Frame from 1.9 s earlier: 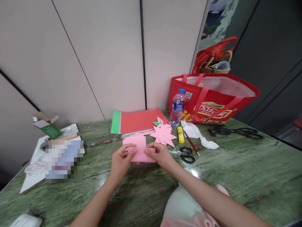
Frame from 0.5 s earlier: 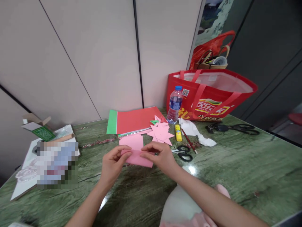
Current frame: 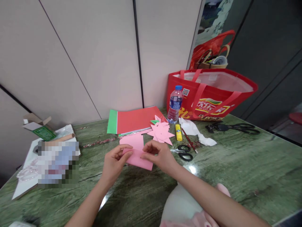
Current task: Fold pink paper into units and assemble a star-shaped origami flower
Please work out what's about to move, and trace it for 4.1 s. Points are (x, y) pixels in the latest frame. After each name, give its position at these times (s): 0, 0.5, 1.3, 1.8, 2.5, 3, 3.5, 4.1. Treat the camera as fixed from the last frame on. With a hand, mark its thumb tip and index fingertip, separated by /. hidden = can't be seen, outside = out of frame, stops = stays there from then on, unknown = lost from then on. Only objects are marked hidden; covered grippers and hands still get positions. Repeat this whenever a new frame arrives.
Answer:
left hand: (133, 153)/(132, 149) (135, 155)/(135, 153) (142, 157)/(143, 160) (144, 160)/(144, 163) (146, 161)/(142, 165) (145, 161)/(142, 165) (145, 161)/(142, 165) (144, 159)/(144, 160)
right hand: (140, 156)/(143, 153) (142, 158)/(139, 160) (144, 152)/(139, 146) (144, 151)/(140, 145) (143, 156)/(140, 145) stops

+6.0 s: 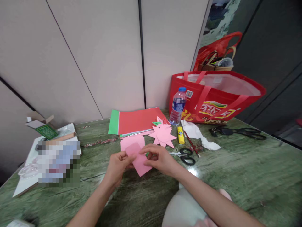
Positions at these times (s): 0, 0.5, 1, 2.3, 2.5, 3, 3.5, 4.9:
pink paper sheet: (139, 159) (139, 160) (139, 160) (139, 157) (139, 157) (141, 173) (143, 171) (149, 152)
left hand: (138, 156)/(138, 153) (136, 153)/(135, 156) (135, 153)/(135, 156) (139, 154)/(138, 167) (142, 159)/(132, 171) (140, 170)/(137, 183) (140, 170)/(131, 177) (142, 165)/(139, 146)
right hand: (145, 163)/(139, 155) (146, 164)/(139, 155) (147, 165)/(138, 154) (143, 159)/(142, 148) (144, 157)/(145, 145) (143, 166)/(141, 170) (154, 147)/(151, 148) (156, 141)/(153, 137)

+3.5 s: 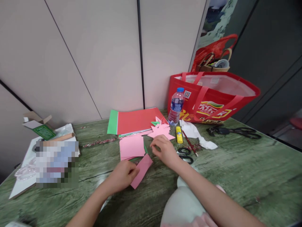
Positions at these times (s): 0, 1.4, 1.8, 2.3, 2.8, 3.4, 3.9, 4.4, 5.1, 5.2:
pink paper sheet: (142, 170) (148, 151) (147, 155) (143, 153) (139, 152) (141, 150) stops
left hand: (139, 170)/(130, 177) (141, 164)/(138, 145) (141, 165)/(142, 153) (137, 155)/(139, 159) (135, 153)/(135, 157) (135, 153)/(137, 150) (141, 157)/(140, 150) (142, 158)/(143, 153) (142, 160)/(145, 160) (142, 161)/(145, 160)
right hand: (153, 147)/(150, 148) (155, 141)/(152, 137) (153, 143)/(150, 140) (150, 143)/(147, 137) (140, 165)/(142, 163) (142, 158)/(144, 156) (142, 159)/(145, 152) (141, 157)/(146, 152) stops

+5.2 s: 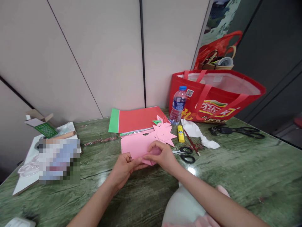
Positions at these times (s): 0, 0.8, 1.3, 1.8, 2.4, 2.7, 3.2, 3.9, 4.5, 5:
pink paper sheet: (143, 150) (143, 150) (143, 150) (143, 150) (141, 146) (140, 145) (137, 143) (134, 140) (143, 150) (144, 151)
left hand: (144, 159)/(147, 158) (144, 160)/(148, 157) (146, 159)/(150, 157) (146, 160)/(150, 157) (144, 156)/(146, 154) (143, 155)/(143, 157) (140, 153)/(141, 152) (135, 149)/(134, 146) (141, 155)/(139, 151) (141, 154)/(143, 159)
right hand: (144, 157)/(149, 152) (145, 156)/(150, 152) (145, 157)/(150, 152) (145, 155)/(150, 151) (144, 156)/(144, 153) (144, 156)/(145, 152) (147, 154)/(146, 151) (150, 150)/(150, 146) (144, 157)/(149, 141) (145, 153)/(146, 146)

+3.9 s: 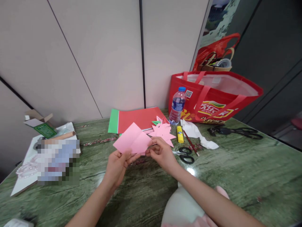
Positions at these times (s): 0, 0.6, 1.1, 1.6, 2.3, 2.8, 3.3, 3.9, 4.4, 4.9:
pink paper sheet: (133, 141) (142, 150) (143, 152) (141, 164) (140, 167) stops
left hand: (134, 150)/(134, 146) (140, 155)/(139, 151) (141, 154)/(142, 159) (140, 154)/(135, 164) (140, 154)/(133, 165) (143, 159)/(130, 166) stops
right hand: (150, 151)/(149, 147) (144, 157)/(148, 141) (145, 154)/(145, 146) (146, 152)/(144, 143) (143, 156)/(143, 152) (143, 157)/(144, 152) (143, 160)/(144, 152) (143, 160)/(144, 152) (142, 163)/(145, 155) (142, 163)/(145, 155)

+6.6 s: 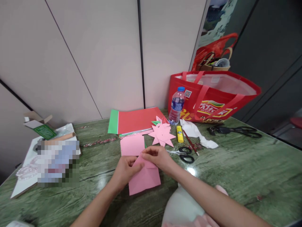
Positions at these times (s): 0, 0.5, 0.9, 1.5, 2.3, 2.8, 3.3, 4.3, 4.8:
pink paper sheet: (144, 175) (146, 176) (145, 178) (142, 176) (138, 170) (137, 166) (140, 156) (142, 148) (141, 144)
left hand: (145, 163)/(139, 170) (145, 161)/(141, 163) (141, 157)/(139, 163) (139, 154)/(137, 160) (135, 151)/(132, 157) (132, 148)/(130, 154) (135, 152)/(133, 149) (137, 156)/(138, 151) (135, 156)/(137, 153)
right hand: (142, 156)/(142, 157) (144, 157)/(144, 160) (142, 160)/(145, 163) (147, 160)/(145, 162) (146, 157)/(146, 160) (145, 152)/(142, 153) (147, 150)/(145, 150) (143, 156)/(145, 150) (144, 156)/(147, 144)

